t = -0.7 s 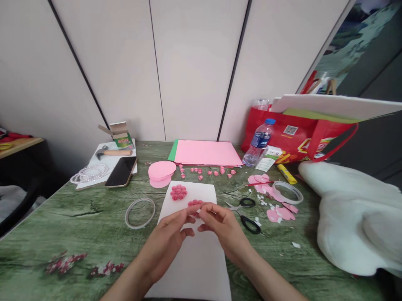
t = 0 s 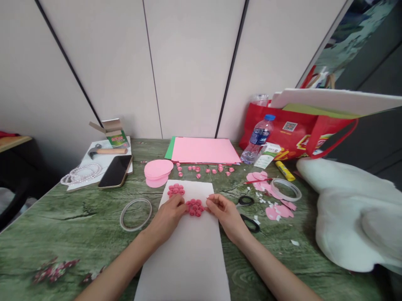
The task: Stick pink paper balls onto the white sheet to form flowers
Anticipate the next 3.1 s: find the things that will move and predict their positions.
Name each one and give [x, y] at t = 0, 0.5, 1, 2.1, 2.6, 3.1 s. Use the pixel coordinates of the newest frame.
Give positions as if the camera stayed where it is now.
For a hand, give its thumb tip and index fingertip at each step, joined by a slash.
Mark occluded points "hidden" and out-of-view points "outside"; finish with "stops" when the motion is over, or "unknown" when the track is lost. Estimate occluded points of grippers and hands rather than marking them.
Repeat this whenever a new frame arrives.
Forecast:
pink paper ball: [187, 207] [187, 204] [181, 204] [181, 220] [181, 220] hidden
left hand: [186, 209]/[190, 215] [181, 204]/[184, 211] [177, 204]/[179, 210] [173, 219]/[181, 228] [176, 219]/[183, 226] [178, 221]/[186, 225]
right hand: [206, 201]/[207, 201] [205, 200]/[206, 206] [191, 206]/[193, 212] [189, 210]/[189, 206] [186, 211]/[186, 205] [197, 197]/[199, 199]

